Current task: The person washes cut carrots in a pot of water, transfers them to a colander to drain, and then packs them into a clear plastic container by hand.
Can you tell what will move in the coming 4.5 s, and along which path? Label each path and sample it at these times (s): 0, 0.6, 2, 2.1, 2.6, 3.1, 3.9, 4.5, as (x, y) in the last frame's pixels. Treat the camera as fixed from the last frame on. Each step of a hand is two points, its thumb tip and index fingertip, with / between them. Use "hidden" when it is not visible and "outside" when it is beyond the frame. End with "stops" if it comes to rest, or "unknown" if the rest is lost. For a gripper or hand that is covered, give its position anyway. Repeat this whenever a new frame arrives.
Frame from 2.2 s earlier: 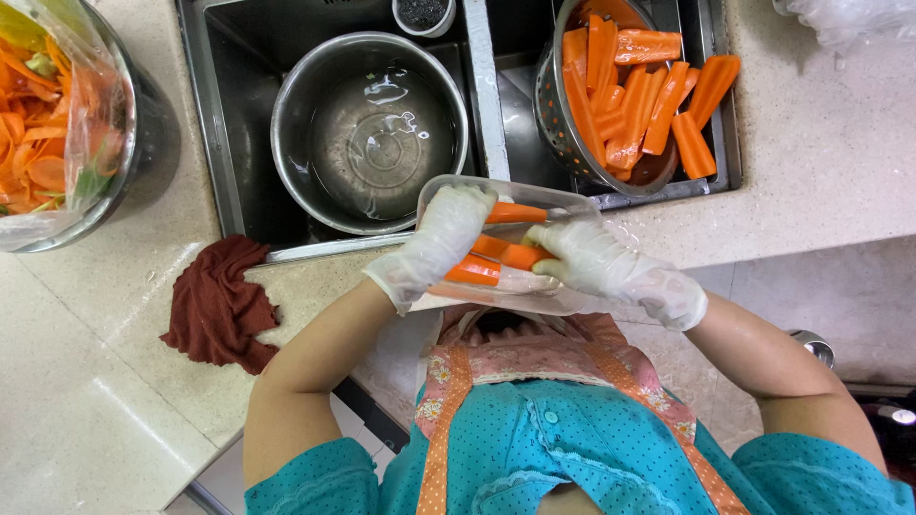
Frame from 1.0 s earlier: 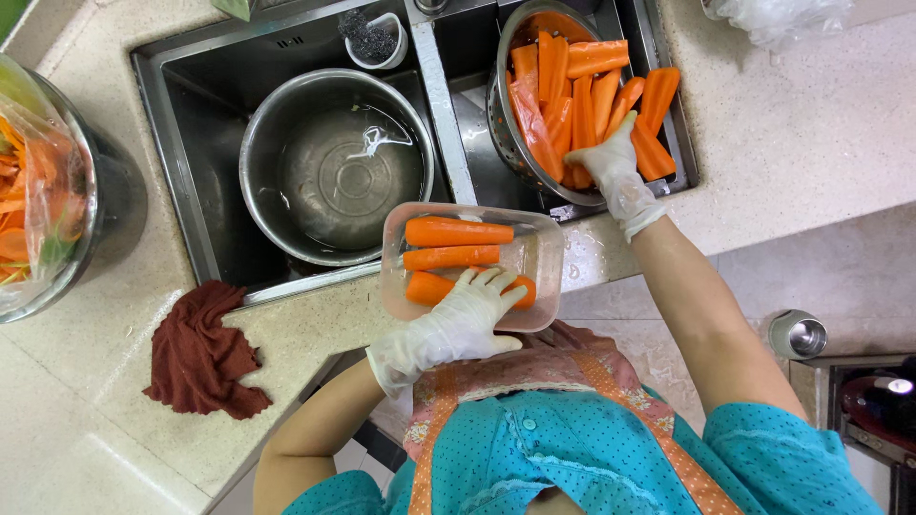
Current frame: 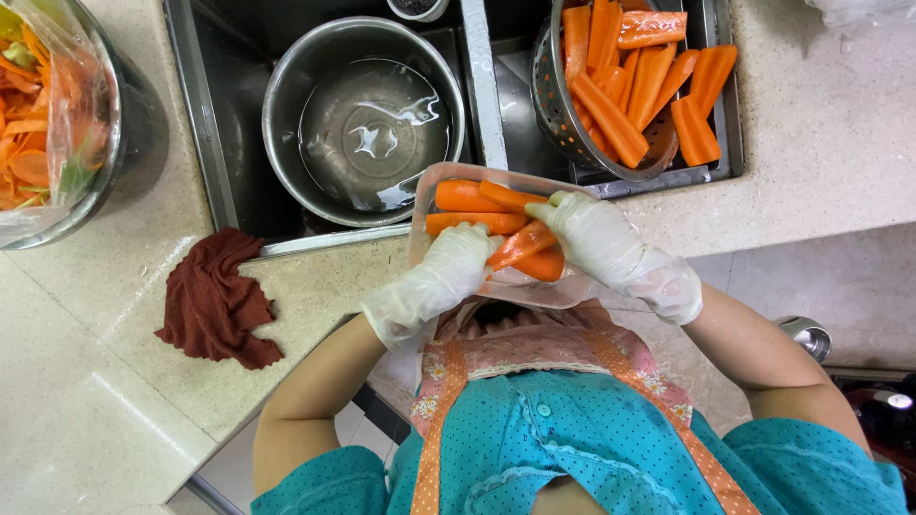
pair of flat carrot pieces: (703, 104) (703, 104) (703, 104) (703, 104) (703, 104) (693, 100) (499, 197) (534, 218)
cut carrot piece: (610, 120) (594, 109) (532, 251) (532, 251) (532, 251) hidden hidden hidden
cut carrot piece: (648, 86) (648, 86) (643, 73) (646, 71) (553, 219) (539, 227) hidden hidden
left hand: (488, 269)/(493, 247) (476, 283)/(482, 270) (503, 251)/(514, 220) (518, 271)/(525, 236) (508, 246)/(512, 217) (499, 237)/(510, 213) (412, 191)/(402, 148) (462, 244)/(464, 227)
right hand: (548, 229)/(528, 206) (594, 148)/(615, 99) (619, 97)/(678, 63) (627, 93)/(676, 57) (581, 244)/(564, 197) (654, 126)/(718, 51) (518, 216)/(512, 165) (516, 272)/(504, 222)

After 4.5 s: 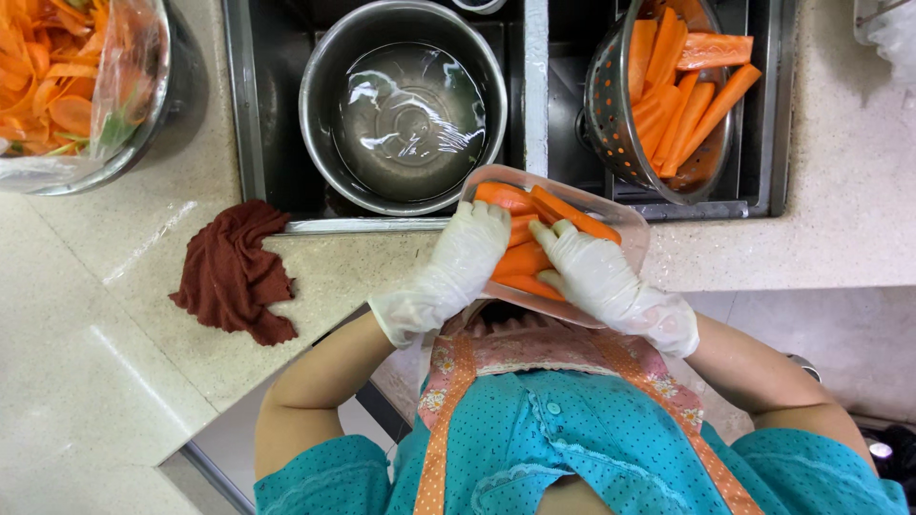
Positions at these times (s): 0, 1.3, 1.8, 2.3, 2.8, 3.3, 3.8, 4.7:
cut carrot piece: (687, 124) (676, 134) (506, 230) (493, 210) hidden hidden hidden hidden
handful of carrot pieces: hidden hidden (656, 120) (656, 120) (640, 131) (671, 132) (533, 228) (550, 247)
left hand: (487, 239)/(491, 223) (498, 209)/(510, 174) (483, 230)/(495, 200) (503, 274)/(512, 258) (507, 238)/(517, 206) (477, 215)/(483, 188) (517, 254)/(504, 194) (516, 295)/(521, 273)
right hand: (537, 274)/(533, 223) (657, 139)/(695, 113) (513, 263)/(508, 209) (531, 245)/(516, 224) (604, 150)/(703, 97) (653, 141)/(688, 111) (539, 296)/(555, 200) (534, 232)/(522, 170)

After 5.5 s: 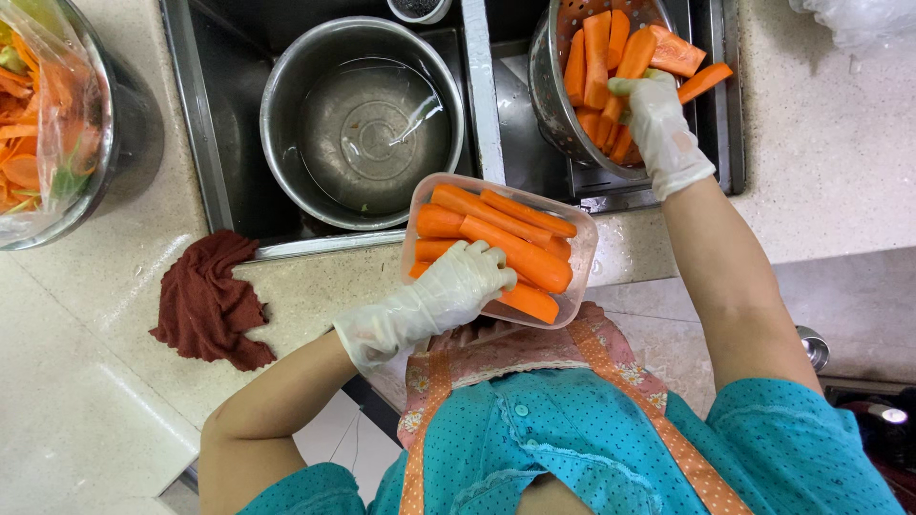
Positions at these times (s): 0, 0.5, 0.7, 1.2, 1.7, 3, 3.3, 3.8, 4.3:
long thin carrot stick: (701, 83) (701, 83) (701, 83) (701, 83) (701, 83) (681, 131) (515, 222) hidden hidden
broad carrot slice: (628, 74) (515, 216) (521, 259) (490, 227) (589, 225) (525, 232) stops
handful of carrot slices: hidden hidden hidden hidden hidden (623, 122) (623, 122) (602, 142) (643, 131)
left hand: (499, 299)/(502, 291) (510, 238)/(509, 186) (493, 233)/(502, 207) (489, 289)/(496, 279) (512, 318)/(508, 293) (453, 269)/(454, 242) (485, 277)/(485, 228) (471, 260)/(466, 214) (392, 246)/(373, 208)
right hand: (611, 81)/(616, 71) (557, 230)/(542, 164) (592, 183)/(576, 137) (539, 240)/(535, 209) (606, 240)/(600, 206) (700, 151)/(719, 139) (548, 276)/(523, 214) (595, 125)/(667, 94) (624, 190)/(668, 105)

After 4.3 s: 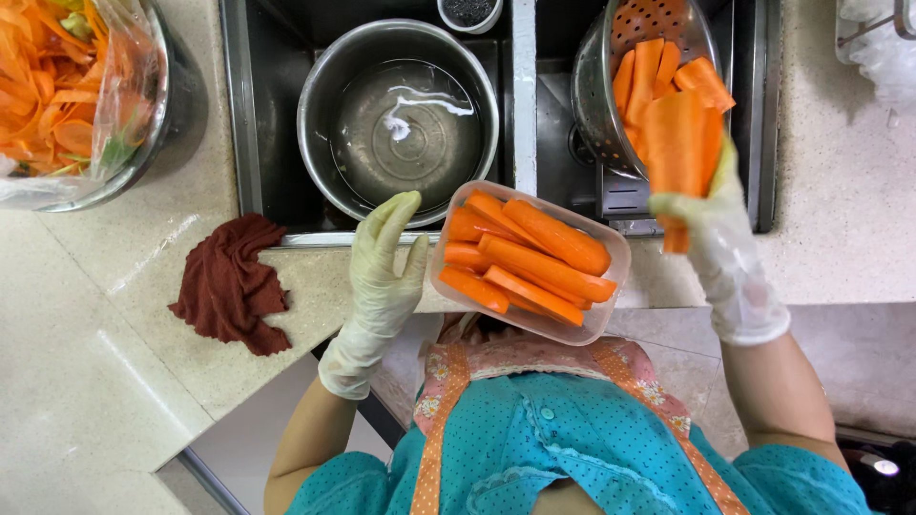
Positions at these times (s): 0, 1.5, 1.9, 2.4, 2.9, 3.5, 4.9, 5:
handful of carrot slices: (681, 154) (520, 230) (520, 230) hidden hidden hidden hidden hidden
handful of carrot slices: (646, 77) (653, 86) (624, 190) (525, 301) (508, 301) (509, 323) hidden hidden
left hand: (424, 241)/(414, 201) (447, 242)/(444, 199) (473, 266)/(471, 223) (488, 287)/(501, 253) (459, 298)/(471, 273) (463, 279)/(468, 247) (568, 317)/(598, 277) (574, 324)/(596, 278)
right hand: (655, 210)/(706, 133) (645, 107)/(685, 64) (644, 242)/(654, 163) (544, 326)/(555, 300) (527, 324)/(530, 314) (625, 107)/(712, 84) (652, 103)/(690, 80) (623, 113)/(685, 78)

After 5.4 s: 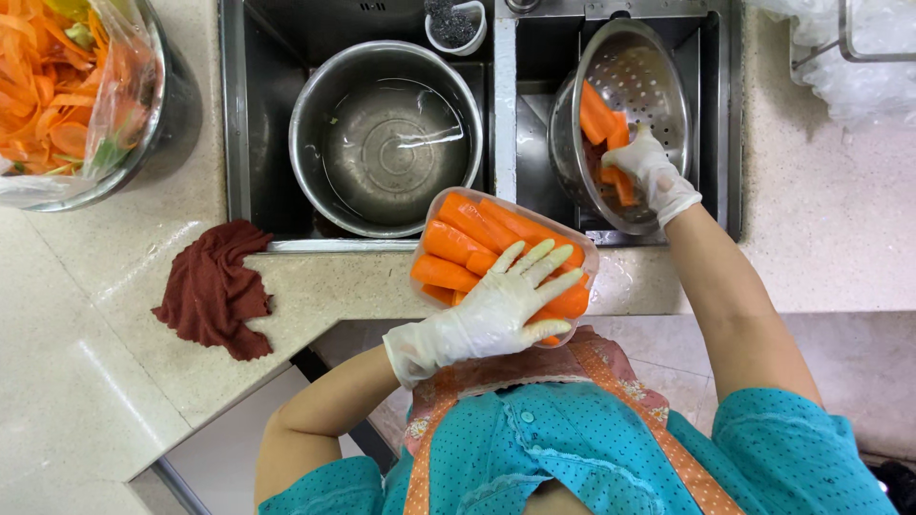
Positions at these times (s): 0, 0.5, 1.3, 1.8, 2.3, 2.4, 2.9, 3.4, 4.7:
perforated steel colander: (620, 126) (620, 126) (620, 126) (620, 126) (620, 126) (620, 126) (620, 126) (620, 126) (648, 151)
narrow carrot piece: (601, 122) (529, 204) (540, 214) (540, 214) (540, 214) (540, 214) (540, 214) hidden hidden
short carrot chunk: (653, 126) (653, 126) (657, 123) (456, 220) hidden hidden hidden hidden hidden
short carrot chunk: hidden (617, 138) (617, 138) (617, 138) (631, 130) (619, 144) (623, 187) (552, 248) (522, 275)
left hand: (563, 330)/(576, 268) (499, 229)/(497, 167) (446, 247)/(446, 182) (446, 245)/(448, 193) (507, 291)/(518, 244) (508, 300)/(517, 244) (521, 315)/(532, 255) (531, 286)/(542, 217) (393, 231)/(388, 205)
right hand: (607, 163)/(639, 131) (535, 243)/(539, 179) (639, 132)/(656, 111) (455, 290)/(440, 261) (617, 148)/(658, 102) (614, 161)/(647, 118) (639, 227)/(639, 152) (620, 196)/(624, 183) (599, 213)/(605, 205)

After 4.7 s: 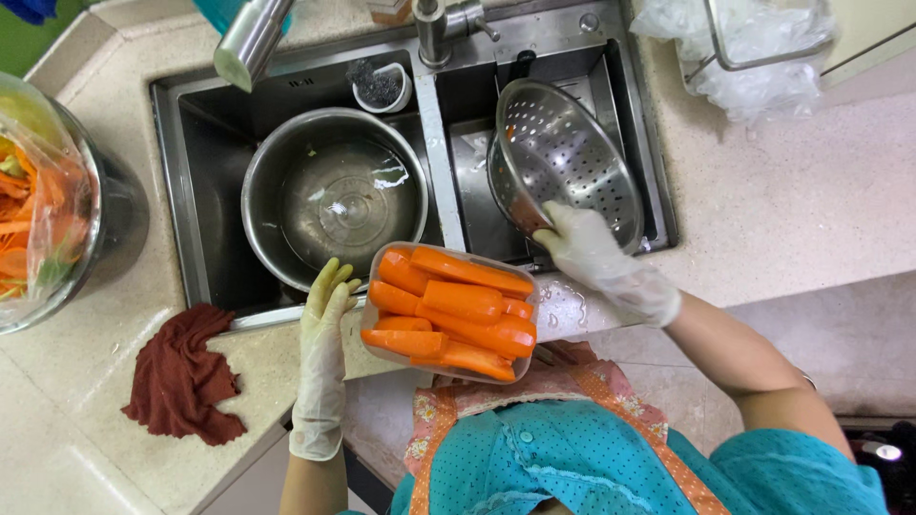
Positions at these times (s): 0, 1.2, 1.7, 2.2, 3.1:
clear plastic container: (451, 312) (451, 312) (451, 312) (452, 299) (523, 321)
perforated steel colander: (564, 169) (717, 41) outside hidden hidden
metal spoon: hidden (597, 195) (597, 195) (597, 195) (621, 155)
short carrot chunk: (462, 300) (462, 300) (462, 300) (462, 300) (525, 321)
thin carrot peel scrap: hidden (273, 189) (297, 198) stops
left hand: (342, 286)/(335, 260) (292, 227)/(247, 177) (364, 356)/(362, 346) (503, 353)/(468, 323) (495, 397)/(469, 324)
right hand: (538, 232)/(542, 224) (733, 135)/(742, 115) outside unknown

